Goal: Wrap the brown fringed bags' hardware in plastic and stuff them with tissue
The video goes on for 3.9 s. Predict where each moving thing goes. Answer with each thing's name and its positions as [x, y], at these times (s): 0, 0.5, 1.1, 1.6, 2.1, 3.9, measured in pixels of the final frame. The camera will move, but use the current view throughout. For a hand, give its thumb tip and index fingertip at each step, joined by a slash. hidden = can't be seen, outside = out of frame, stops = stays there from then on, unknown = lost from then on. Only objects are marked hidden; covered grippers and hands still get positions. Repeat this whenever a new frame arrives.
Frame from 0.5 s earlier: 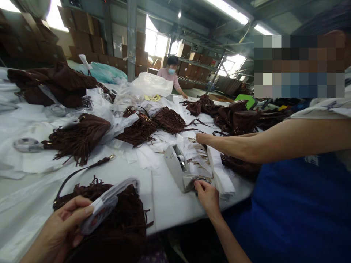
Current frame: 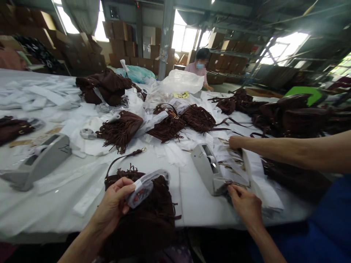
left hand: [136, 183]/[130, 186] [136, 188]/[131, 190] [139, 190]/[133, 191] [148, 194]/[143, 195] [146, 201]/[150, 189] [138, 190]/[138, 183]
right hand: [227, 185]/[226, 185] [229, 187]/[227, 196] [232, 193]/[229, 196] [153, 199]/[153, 207] [149, 191]/[155, 206] [146, 191]/[152, 191]

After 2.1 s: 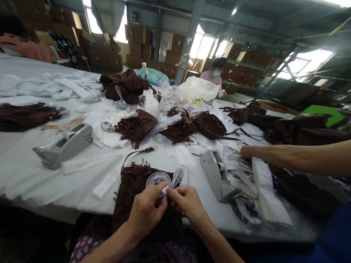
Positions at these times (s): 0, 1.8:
left hand: [163, 195]/[168, 185] [155, 184]/[153, 178]
right hand: [167, 186]/[171, 201] [163, 186]/[167, 187]

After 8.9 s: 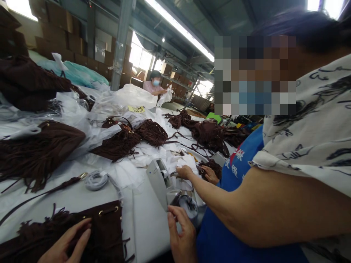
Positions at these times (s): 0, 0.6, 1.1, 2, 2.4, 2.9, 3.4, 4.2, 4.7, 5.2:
left hand: [87, 232]/[88, 219] [83, 226]/[88, 215] [79, 229]/[86, 218] [143, 203]/[141, 200] [141, 206]/[140, 200] [142, 204]/[141, 196] [143, 205]/[142, 186] [151, 196]/[149, 196] [150, 194]/[147, 198] [156, 198]/[150, 199]
right hand: [171, 214]/[167, 207] outside [139, 251]/[135, 242] [154, 202]/[156, 203] [153, 198]/[150, 205] [146, 201]/[149, 198] [147, 201]/[147, 206] [149, 195]/[145, 190] [148, 196]/[143, 190] [157, 203]/[147, 198]

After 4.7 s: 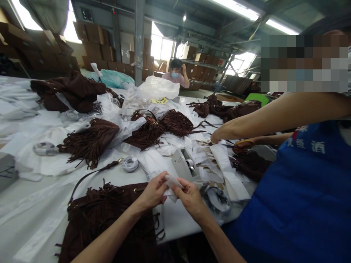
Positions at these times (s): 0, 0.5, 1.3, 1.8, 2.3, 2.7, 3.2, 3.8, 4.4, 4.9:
small white tissue wrap: [172, 185] [170, 189] [176, 195] [169, 191] [166, 195] [168, 195] [172, 198] [178, 200] [174, 198] [171, 200]
left hand: [175, 182]/[171, 185] [180, 186]/[174, 186] [183, 195]/[179, 200] [169, 188]/[166, 192] [165, 194]/[164, 197] [169, 193]/[166, 196] [172, 195]/[170, 197] [174, 204]/[176, 199] [170, 201]/[174, 196] [169, 199]/[171, 197]
right hand: [172, 183]/[167, 177] [182, 191]/[171, 185] [182, 198]/[178, 194] [212, 180]/[210, 173] [198, 177]/[200, 181] [207, 192]/[205, 197] [205, 191]/[203, 195] [180, 202]/[178, 212] [174, 200]/[172, 209] [169, 202]/[170, 200]

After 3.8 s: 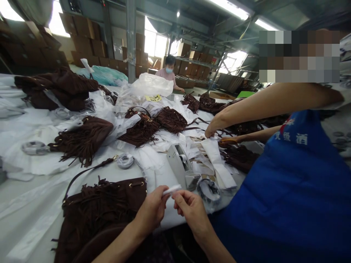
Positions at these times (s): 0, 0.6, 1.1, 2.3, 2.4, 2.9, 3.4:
small white tissue wrap: [172, 191] [169, 189] [166, 190] [166, 207] [166, 210] [159, 206] [154, 198]
left hand: [168, 194]/[171, 190] [165, 192]/[168, 187] [164, 190]/[165, 188] [161, 205]/[164, 215] [162, 211]/[165, 220] [156, 206]/[156, 219] [152, 196]/[152, 207]
right hand: [173, 192]/[172, 201] [168, 190]/[167, 199] [164, 192]/[165, 192] [158, 206]/[160, 211] [159, 210]/[161, 215] [172, 226]/[171, 216] [191, 167]/[193, 174]

